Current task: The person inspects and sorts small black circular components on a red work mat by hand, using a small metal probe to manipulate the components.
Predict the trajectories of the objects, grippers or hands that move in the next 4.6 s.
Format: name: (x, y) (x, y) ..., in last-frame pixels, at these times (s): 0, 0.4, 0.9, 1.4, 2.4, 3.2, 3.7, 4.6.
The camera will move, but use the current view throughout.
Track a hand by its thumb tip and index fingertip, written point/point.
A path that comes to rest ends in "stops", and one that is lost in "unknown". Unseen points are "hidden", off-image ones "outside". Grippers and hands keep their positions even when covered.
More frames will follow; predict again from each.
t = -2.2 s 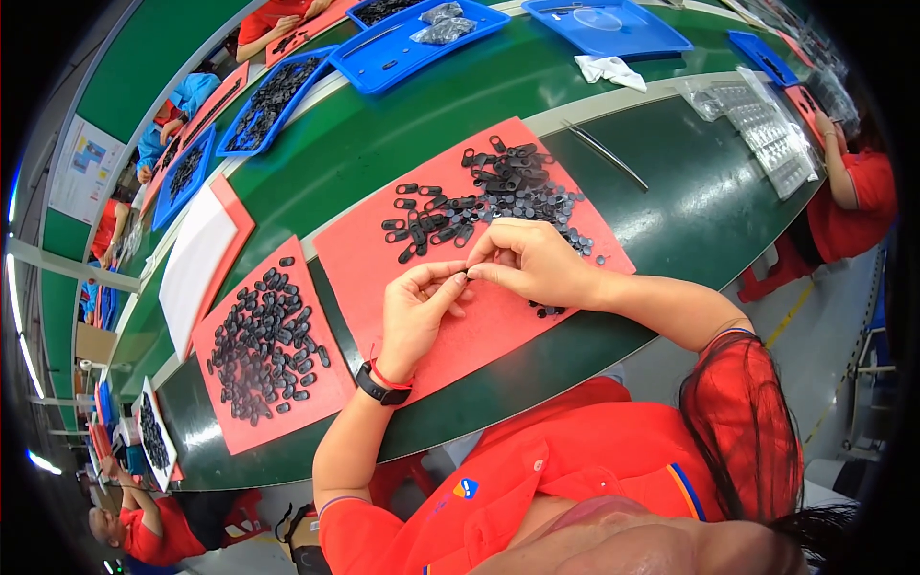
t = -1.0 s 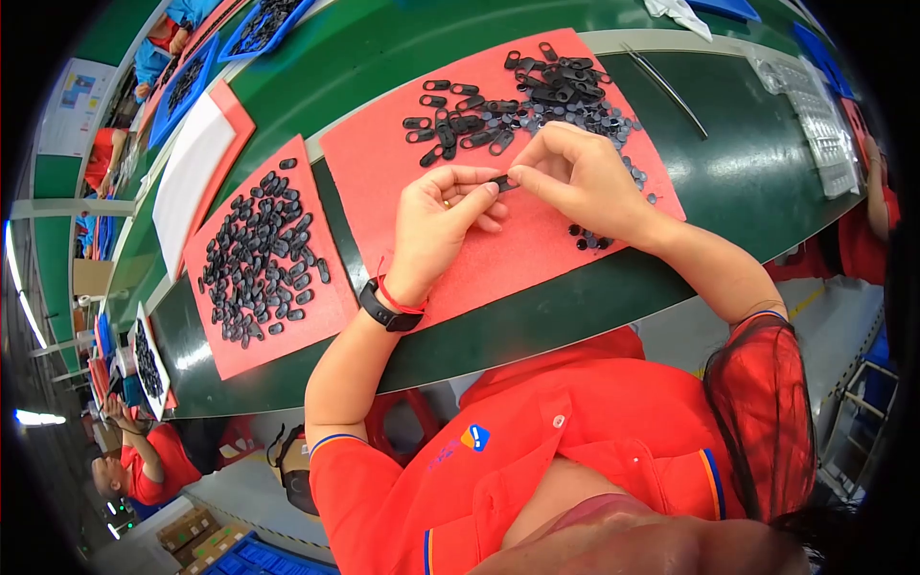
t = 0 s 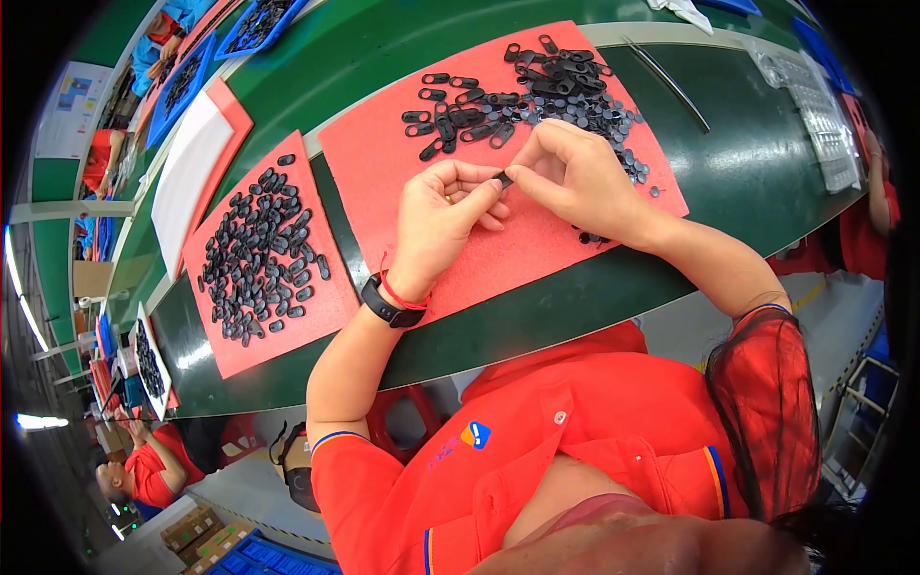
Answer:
right hand: (520, 170)/(536, 168) (517, 170)/(524, 160) (522, 183)/(522, 178) (519, 184)/(527, 182) stops

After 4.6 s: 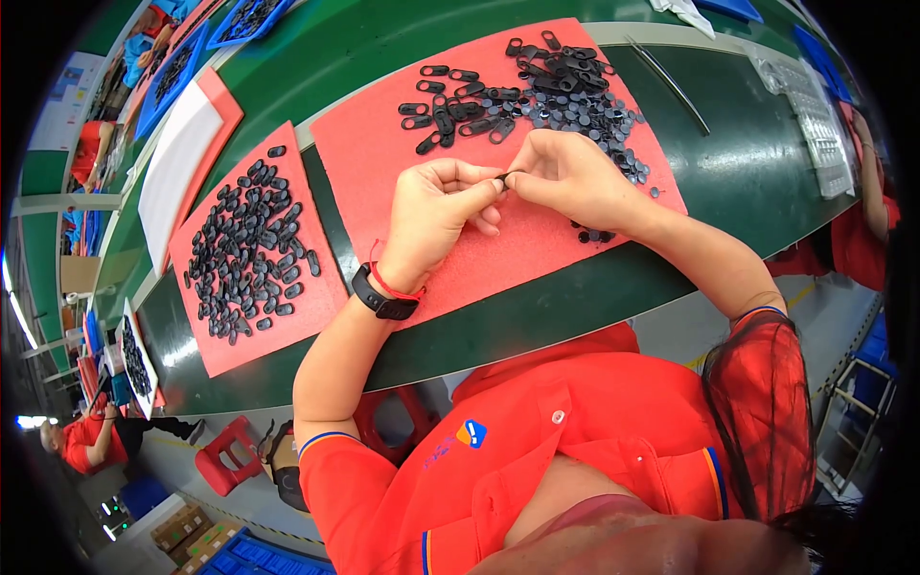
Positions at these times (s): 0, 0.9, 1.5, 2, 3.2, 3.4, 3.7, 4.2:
right hand: (516, 181)/(525, 181) (513, 177)/(523, 178) (506, 187)/(516, 181) (508, 186)/(519, 180) (515, 178)/(518, 179) (515, 180)/(518, 180) (516, 179)/(521, 180) (523, 168)/(517, 155)

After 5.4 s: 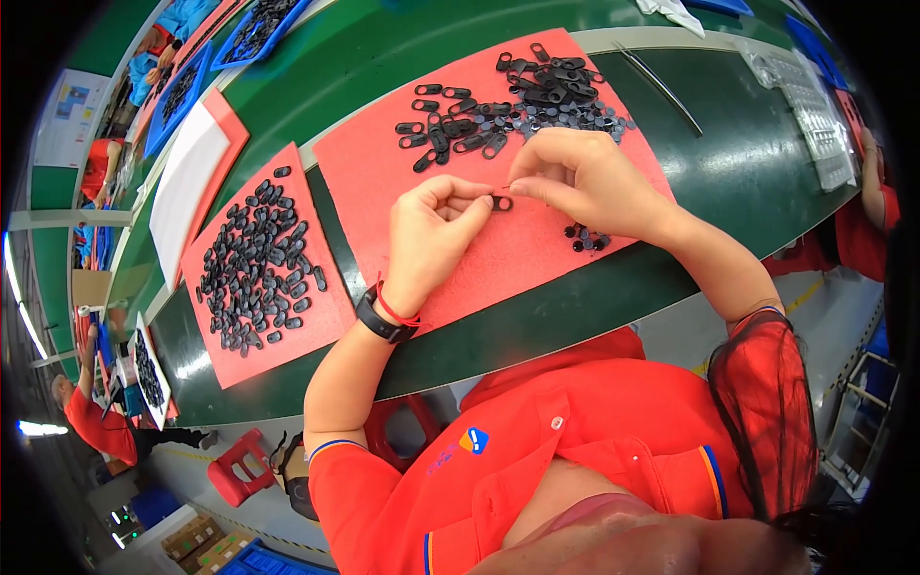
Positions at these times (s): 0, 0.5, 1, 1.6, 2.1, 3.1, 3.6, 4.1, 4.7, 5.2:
metal tweezers: (661, 88) (661, 88) (652, 57) (536, 127) (526, 167) (516, 162) (538, 161) (541, 156) (535, 152) (544, 163)
small black disc: (506, 188) (498, 183) hidden hidden (456, 156) (463, 153) (483, 153) stops
left hand: (485, 197)/(485, 188) (491, 189)/(491, 179) (465, 152)/(464, 154) (458, 149)/(454, 149) (456, 165)/(449, 165) (463, 162)/(459, 161) (473, 160)/(470, 163) stops
right hand: (523, 184)/(526, 177) (515, 184)/(510, 176) (654, 55)/(671, 55) (546, 139)/(541, 129) (527, 171)/(530, 159) (528, 169)/(530, 164) (540, 162)/(542, 164) (541, 158)/(545, 162) (535, 150)/(538, 141) (541, 154)/(544, 165)

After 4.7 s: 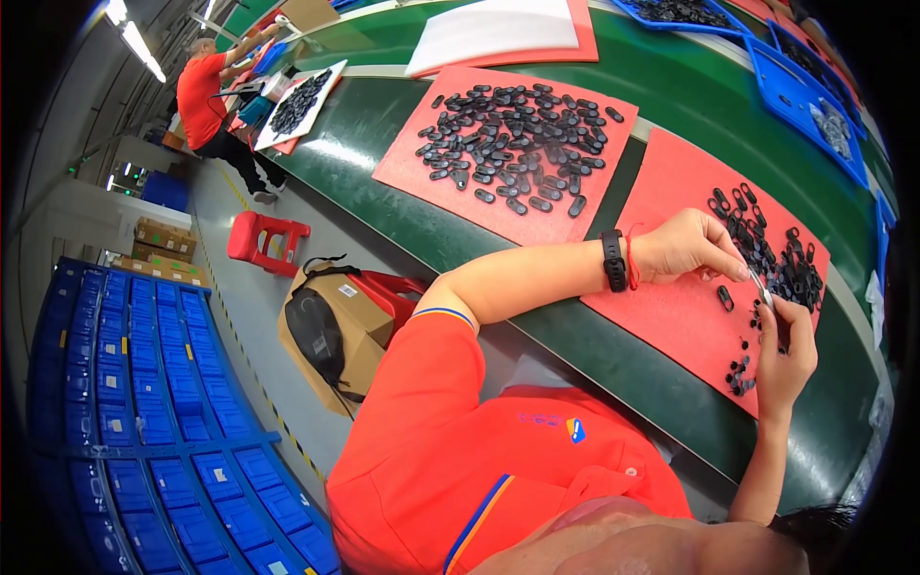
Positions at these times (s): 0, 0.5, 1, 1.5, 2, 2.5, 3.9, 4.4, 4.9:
metal tweezers: (769, 305) (760, 314) (757, 331) (761, 315) (766, 307) (746, 336) (796, 302) (799, 302) (756, 319)
small black disc: (749, 273) (750, 276) (750, 278) (751, 276) (751, 273) (749, 266) hidden hidden (675, 280)
left hand: (743, 272)/(736, 270) (743, 274)/(736, 270) (744, 275)/(738, 271) (743, 274)/(738, 272) (741, 271)/(739, 270) (732, 259)/(729, 260) (707, 313)/(713, 306) (734, 320)/(742, 310) (734, 251)/(736, 244)
right hand: (770, 304)/(775, 301) (765, 308)/(757, 315) (757, 315)/(748, 319) (756, 314)/(747, 315) (764, 305)/(766, 299) (741, 314)/(744, 320) (792, 304)/(796, 307) (794, 308)/(796, 307) (750, 317)/(753, 321)

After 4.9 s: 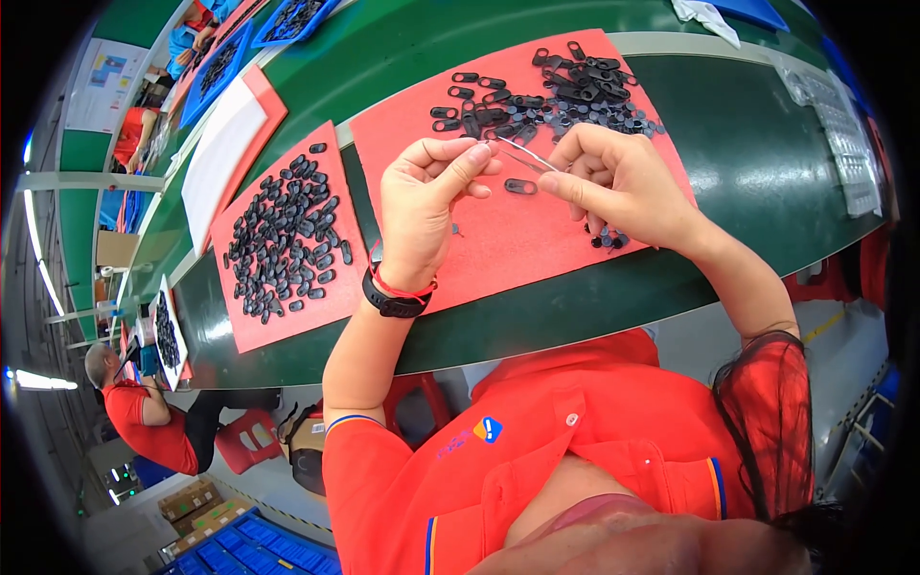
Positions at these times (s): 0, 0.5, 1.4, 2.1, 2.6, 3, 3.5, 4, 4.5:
metal tweezers: (562, 175) (563, 171) (569, 169) (569, 180) (588, 196) (609, 156) (630, 144) (578, 142) (572, 165)
small black disc: (486, 144) (493, 148) (495, 150) (501, 151) (460, 134) (455, 226) stops
small black disc: hidden hidden hidden hidden hidden hidden hidden (519, 140) (503, 151)
left hand: (476, 150)/(477, 140) (481, 154)/(483, 149) (491, 160)/(489, 153) (499, 159)/(492, 151) (459, 146)/(451, 142) (460, 204)/(452, 197) (599, 210)/(612, 208) (516, 150)/(518, 146) (496, 154)/(504, 154)
right hand: (550, 183)/(564, 178) (552, 182)/(564, 176) (555, 173)/(567, 162) (553, 183)/(557, 185) (561, 176)/(564, 186) (578, 129)/(578, 140) (597, 108)/(593, 121) (579, 145)/(581, 149) (571, 169)/(572, 166)

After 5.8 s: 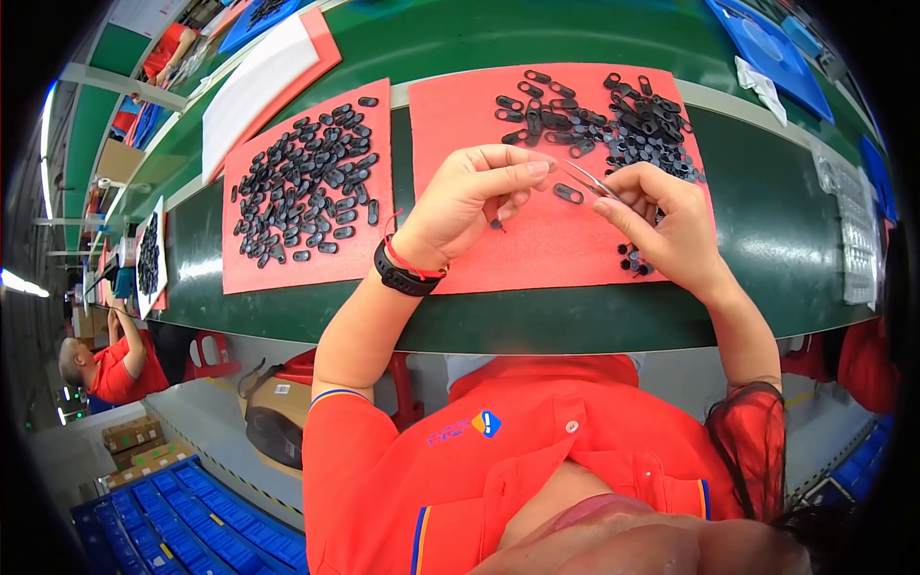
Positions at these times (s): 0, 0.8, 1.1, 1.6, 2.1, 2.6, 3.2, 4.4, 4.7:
metal tweezers: (614, 197) (640, 224) (627, 217) (628, 216) (622, 197) (634, 167) (644, 150) (611, 188) (608, 189)
small black disc: (555, 164) (568, 177) (566, 173) (568, 178) (574, 184) (516, 188) (499, 212) hidden hidden
left hand: (536, 165)/(549, 165) (557, 177)/(567, 183) (555, 175)/(566, 180) (556, 180)/(569, 186) (559, 184)/(572, 191) (514, 188)/(505, 177) (601, 237)/(602, 225) (542, 161)/(536, 146) (548, 170)/(542, 158)
right hand: (604, 206)/(607, 195) (621, 200)/(617, 209) (621, 196)/(622, 194) (615, 201)/(614, 205) (622, 190)/(618, 197) (630, 171)/(627, 176) (640, 156)/(633, 158) (599, 195)/(603, 192) (597, 195)/(601, 191)

